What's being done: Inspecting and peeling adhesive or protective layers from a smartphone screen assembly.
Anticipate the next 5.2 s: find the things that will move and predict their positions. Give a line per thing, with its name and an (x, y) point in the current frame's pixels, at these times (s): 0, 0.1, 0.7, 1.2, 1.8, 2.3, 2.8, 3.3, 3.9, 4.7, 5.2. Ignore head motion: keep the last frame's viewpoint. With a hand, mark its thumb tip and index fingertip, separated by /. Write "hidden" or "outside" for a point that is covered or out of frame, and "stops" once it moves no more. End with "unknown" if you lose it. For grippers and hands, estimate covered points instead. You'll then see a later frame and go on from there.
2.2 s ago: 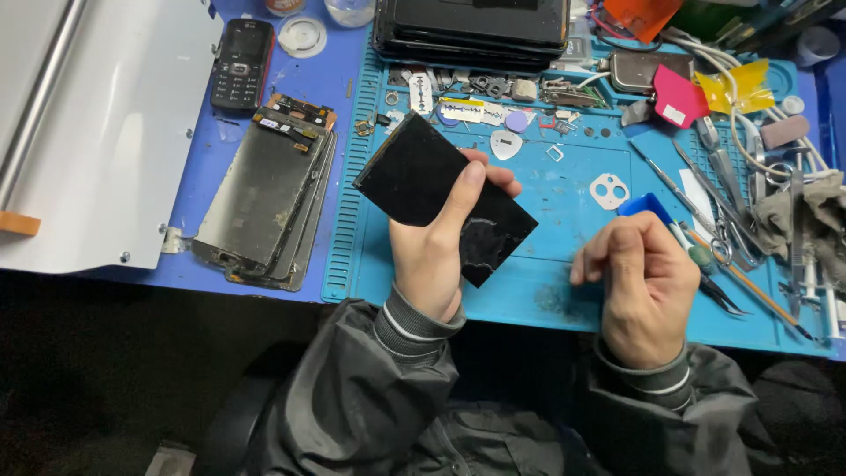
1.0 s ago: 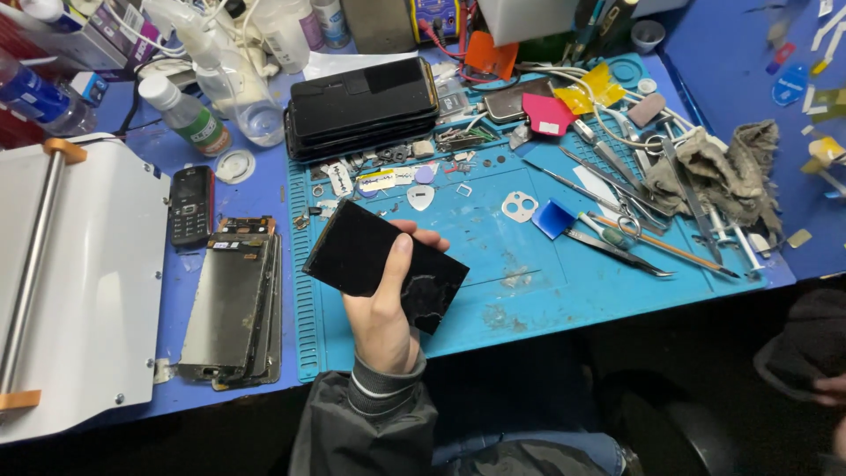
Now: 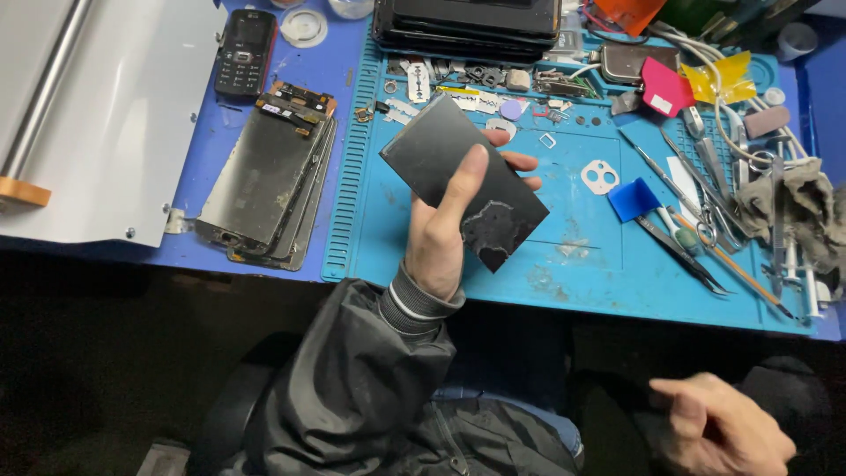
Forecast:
left hand: (479, 153)/(507, 141) (488, 159)/(508, 139) (480, 144)/(515, 154) (422, 154)/(511, 146) (444, 163)/(517, 158) (443, 157)/(517, 161) (454, 159)/(516, 164) (448, 145)/(511, 154) (452, 147)/(512, 158) (448, 144)/(511, 161) (460, 147)/(516, 162)
right hand: (694, 380)/(662, 371) (654, 311)/(636, 303) (505, 201)/(498, 165) (523, 201)/(506, 201) (511, 206)/(488, 182) (512, 208)/(484, 201) (517, 214)/(487, 214) (509, 222)/(496, 189) (524, 209)/(498, 208) (500, 219)/(491, 185) (505, 214)/(495, 178)

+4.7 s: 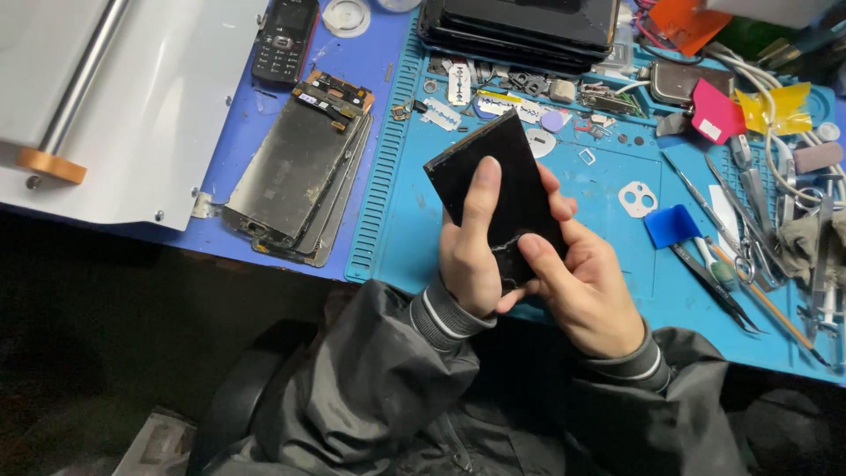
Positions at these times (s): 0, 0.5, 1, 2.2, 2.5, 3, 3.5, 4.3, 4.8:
left hand: (486, 165)/(549, 186) (499, 170)/(556, 188) (494, 172)/(552, 190) (494, 170)/(551, 189) (471, 157)/(542, 181) (475, 163)/(539, 179) (481, 166)/(542, 179) (468, 159)/(535, 180) (473, 155)/(535, 172)
right hand: (529, 241)/(518, 203) (535, 238)/(523, 196) (544, 236)/(524, 209) (540, 240)/(521, 205) (518, 261)/(512, 205) (516, 253)/(514, 203) (521, 241)/(517, 187) (518, 261)/(506, 206) (523, 249)/(511, 201)

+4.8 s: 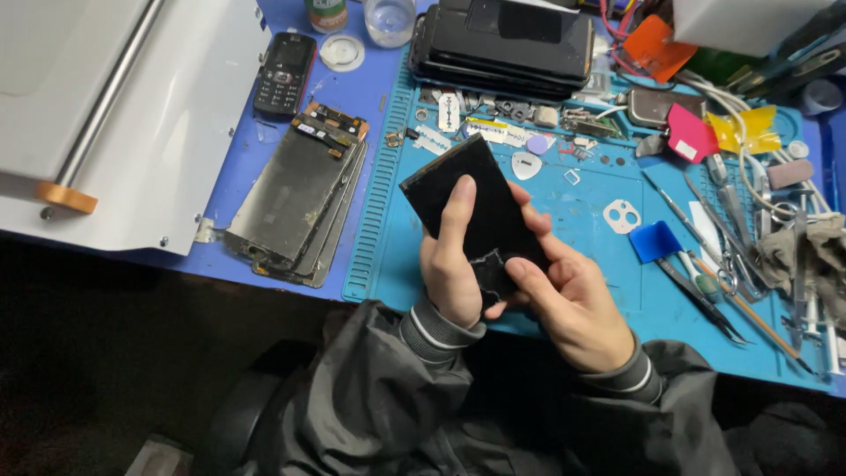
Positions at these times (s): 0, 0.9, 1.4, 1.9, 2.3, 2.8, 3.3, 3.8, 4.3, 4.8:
black smartphone screen panel with adhesive residue: (476, 221) (451, 216) (448, 216) (455, 223) (456, 220) (452, 220) (457, 225) (457, 224) (464, 227) (466, 222)
left hand: (464, 181)/(523, 196) (436, 182)/(492, 188) (425, 191)/(480, 185) (448, 206)/(497, 193) (451, 203)/(498, 188) (442, 200)/(495, 187) (436, 198)/(498, 195) (441, 192)/(499, 193) (456, 200)/(508, 195) (462, 199)/(510, 193)
right hand: (515, 268)/(503, 222) (510, 289)/(505, 234) (509, 269)/(502, 239) (516, 250)/(504, 202) (523, 260)/(508, 208) (508, 291)/(510, 202) (504, 273)/(505, 207) (504, 266)/(500, 215) (507, 259)/(502, 218) (523, 260)/(512, 215)

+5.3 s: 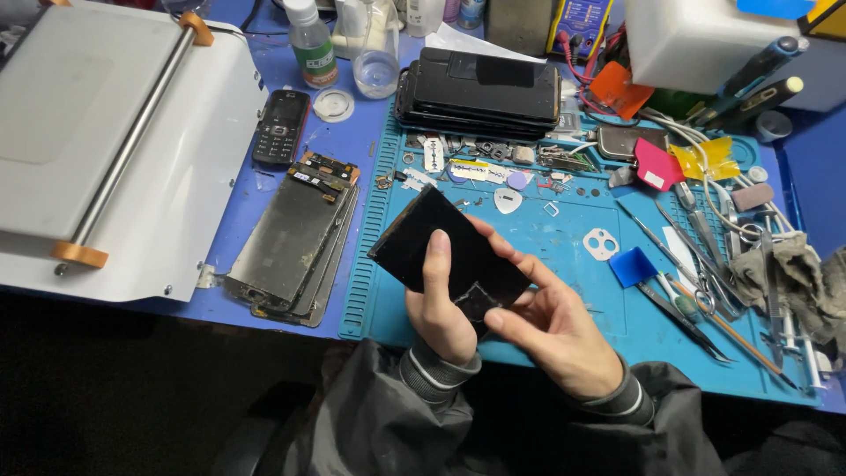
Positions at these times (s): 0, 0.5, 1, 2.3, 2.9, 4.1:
right hand: (489, 321)/(497, 263) (492, 310)/(491, 249) (513, 280)/(498, 253) (505, 291)/(502, 244) (499, 307)/(496, 252) (492, 321)/(494, 259)

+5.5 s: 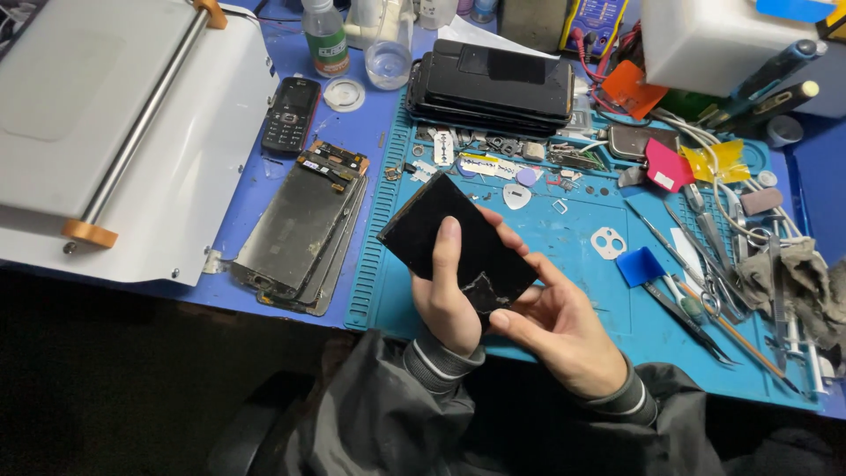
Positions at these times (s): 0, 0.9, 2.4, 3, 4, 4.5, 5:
black smartphone screen panel with adhesive residue: (457, 251) (464, 259) (441, 253) (439, 253) (444, 255) stops
left hand: (448, 224)/(496, 225) (467, 238)/(507, 232) (427, 230)/(470, 219) (423, 231)/(468, 218) (438, 241)/(474, 225) (439, 235)/(476, 224) (431, 227)/(473, 219)
right hand: (500, 315)/(505, 262) (511, 290)/(508, 236) (497, 293)/(472, 274) (495, 295)/(479, 299) (502, 285)/(488, 307) (517, 278)/(502, 328) (513, 288)/(484, 328)

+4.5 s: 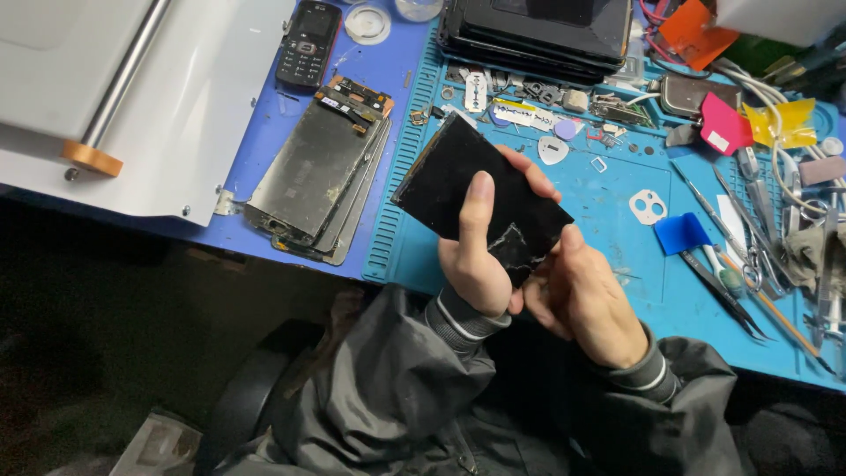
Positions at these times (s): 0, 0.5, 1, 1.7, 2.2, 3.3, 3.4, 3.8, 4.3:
left hand: (478, 180)/(520, 170) (468, 171)/(515, 164) (464, 169)/(513, 163) (464, 178)/(511, 167) (465, 179)/(512, 169) (453, 177)/(506, 165) (457, 177)/(504, 163) (454, 173)/(509, 166) (458, 170)/(512, 164)
right hand: (552, 235)/(530, 288) (550, 245)/(510, 287) (528, 263)/(504, 233) (545, 248)/(511, 268) (529, 265)/(509, 274) (521, 274)/(492, 245) (522, 271)/(506, 274) (524, 259)/(525, 293) (534, 241)/(517, 297)

